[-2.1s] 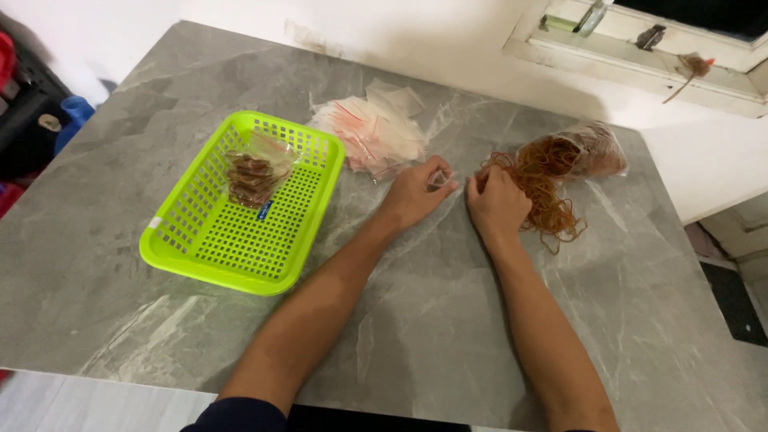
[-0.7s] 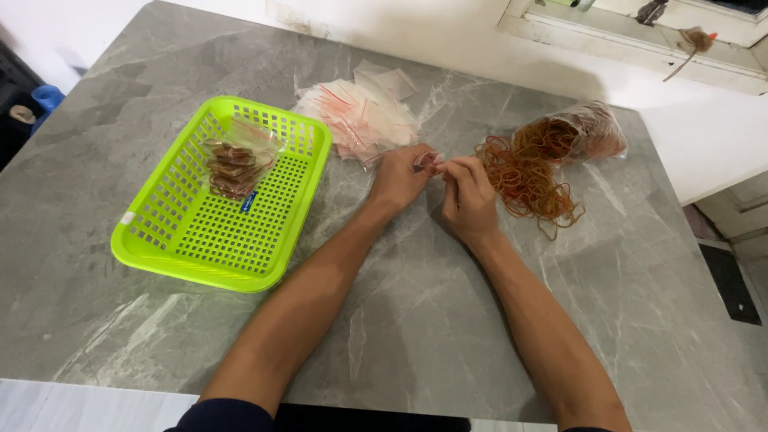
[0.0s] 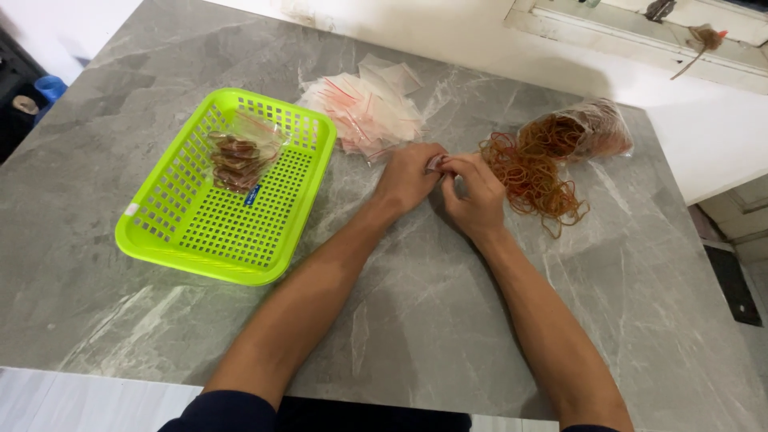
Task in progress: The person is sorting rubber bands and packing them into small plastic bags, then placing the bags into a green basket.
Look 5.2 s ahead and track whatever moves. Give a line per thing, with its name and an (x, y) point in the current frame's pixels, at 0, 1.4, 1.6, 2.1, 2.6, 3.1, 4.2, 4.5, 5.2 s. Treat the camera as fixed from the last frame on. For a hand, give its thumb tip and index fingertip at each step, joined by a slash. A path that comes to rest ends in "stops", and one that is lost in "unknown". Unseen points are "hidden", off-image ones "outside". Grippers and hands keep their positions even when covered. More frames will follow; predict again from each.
small clear zip bag: (436, 163) (445, 176) (443, 175) hidden hidden hidden hidden hidden hidden
left hand: (441, 167)/(447, 159) (434, 185)/(454, 166) (438, 183)/(452, 170) (435, 183)/(448, 171) (435, 184)/(452, 171) (439, 183)/(450, 177) stops
right hand: (446, 167)/(441, 166) (441, 192)/(441, 196) (445, 191)/(442, 194) (441, 192)/(439, 194) stops

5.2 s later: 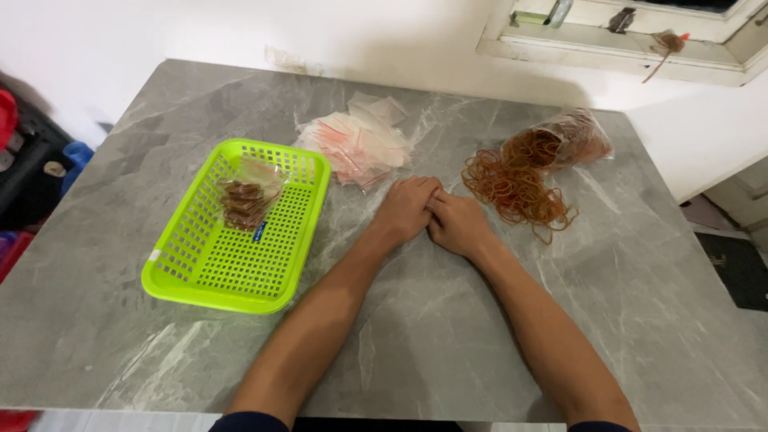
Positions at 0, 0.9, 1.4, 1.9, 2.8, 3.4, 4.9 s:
small clear zip bag: hidden hidden hidden (405, 175) (418, 190) (411, 188) (409, 188)
brown rubber band: hidden hidden hidden hidden (441, 175) (417, 193) hidden
left hand: (425, 205)/(436, 199) (427, 206)/(436, 198) (429, 204)/(433, 194) (417, 173)/(417, 173) (431, 200)/(422, 190) (419, 193)/(417, 189) (414, 189)/(416, 187)
right hand: (432, 217)/(433, 217) (430, 216)/(431, 217) (428, 214)/(427, 209) (432, 198)/(429, 186) (446, 176)/(443, 169) (418, 195)/(414, 191) (429, 197)/(412, 192)

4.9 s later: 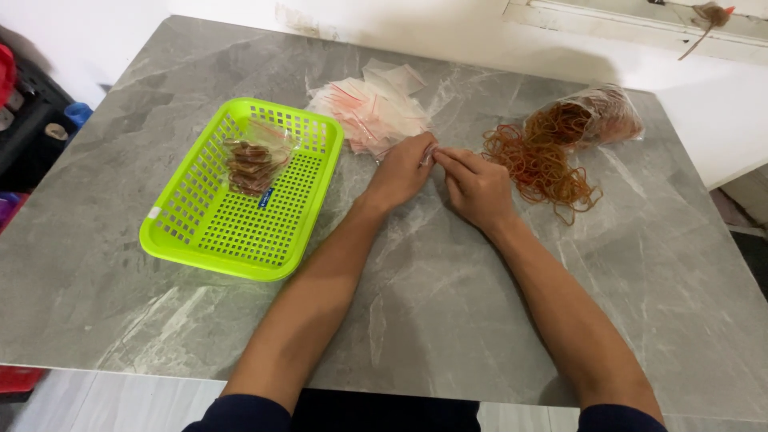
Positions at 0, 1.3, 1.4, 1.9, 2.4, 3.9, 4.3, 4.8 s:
small clear zip bag: (427, 155) (439, 171) (439, 171) (443, 157) (446, 151) (438, 156) (441, 162) (440, 153)
left hand: (432, 157)/(434, 155) (432, 179)/(446, 161) (435, 178)/(448, 158) (438, 137)/(435, 145) (438, 138)/(433, 140) (446, 170)/(443, 152) (444, 172)/(452, 158) (444, 166)/(446, 153)
right hand: (449, 164)/(432, 157) (440, 185)/(439, 186) (439, 185)/(441, 186) (457, 150)/(450, 153) (464, 147)/(464, 147) (453, 151)/(445, 152) (441, 181)/(427, 162) (459, 154)/(452, 145)

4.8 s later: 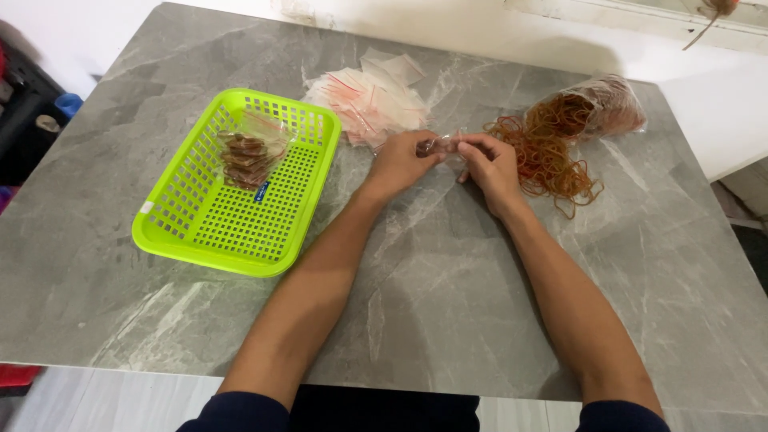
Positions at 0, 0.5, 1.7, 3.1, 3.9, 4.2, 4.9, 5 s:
small clear zip bag: (439, 145) (451, 156) (430, 137) (430, 146) (442, 152) stops
left hand: (443, 158)/(445, 145) (452, 174)/(460, 129) (449, 149)/(435, 128) (433, 149)/(434, 132) (432, 158)/(444, 134) (436, 153)/(445, 137) (432, 163)/(437, 145) (435, 165)/(445, 149)
right hand: (459, 146)/(452, 138) (465, 134)/(448, 143) (460, 155)/(471, 156) (464, 139)/(463, 134) (453, 145)/(459, 144) (470, 131)/(448, 142) (451, 140)/(442, 157) (439, 154)/(439, 169)

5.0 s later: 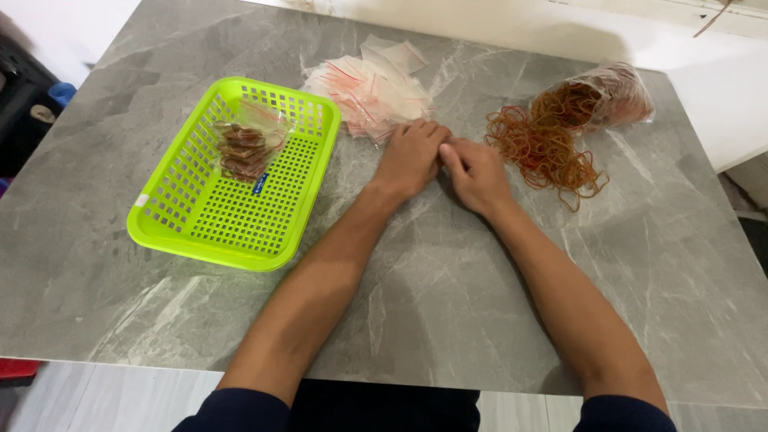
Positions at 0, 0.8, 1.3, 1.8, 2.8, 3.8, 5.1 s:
left hand: (437, 156)/(447, 140) (438, 152)/(441, 142) (443, 154)/(456, 140) (446, 159)/(458, 149) (445, 161)/(458, 144) (445, 161)/(457, 142) (440, 123)/(442, 121)
right hand: (441, 145)/(440, 160) (448, 141)/(438, 140) (445, 160)/(444, 162) (447, 168)/(450, 170) (443, 171)/(447, 172) (439, 167)/(447, 166) (472, 128)/(463, 132)

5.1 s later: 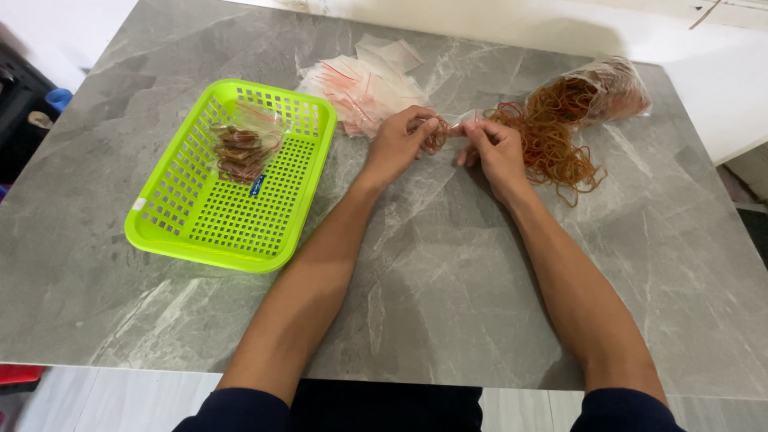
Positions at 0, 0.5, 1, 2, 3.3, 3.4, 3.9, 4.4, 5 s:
small clear zip bag: (443, 131) (443, 128) (446, 131) (444, 134) (444, 136) (450, 140) (423, 117) (410, 115) (414, 120)
left hand: (436, 120)/(438, 118) (448, 147)/(443, 114) (447, 147)/(445, 116) (449, 141)/(449, 120) (454, 158)/(453, 109) (453, 161)/(452, 113) (426, 133)/(426, 95) (419, 119)/(417, 106) (437, 117)/(426, 115)
right hand: (468, 125)/(460, 129) (457, 133)/(455, 135) (459, 132)/(454, 128) (458, 136)/(445, 138) (485, 112)/(458, 118) (489, 113)/(455, 120) (466, 125)/(458, 135) (436, 149)/(453, 131) (422, 164)/(423, 151)

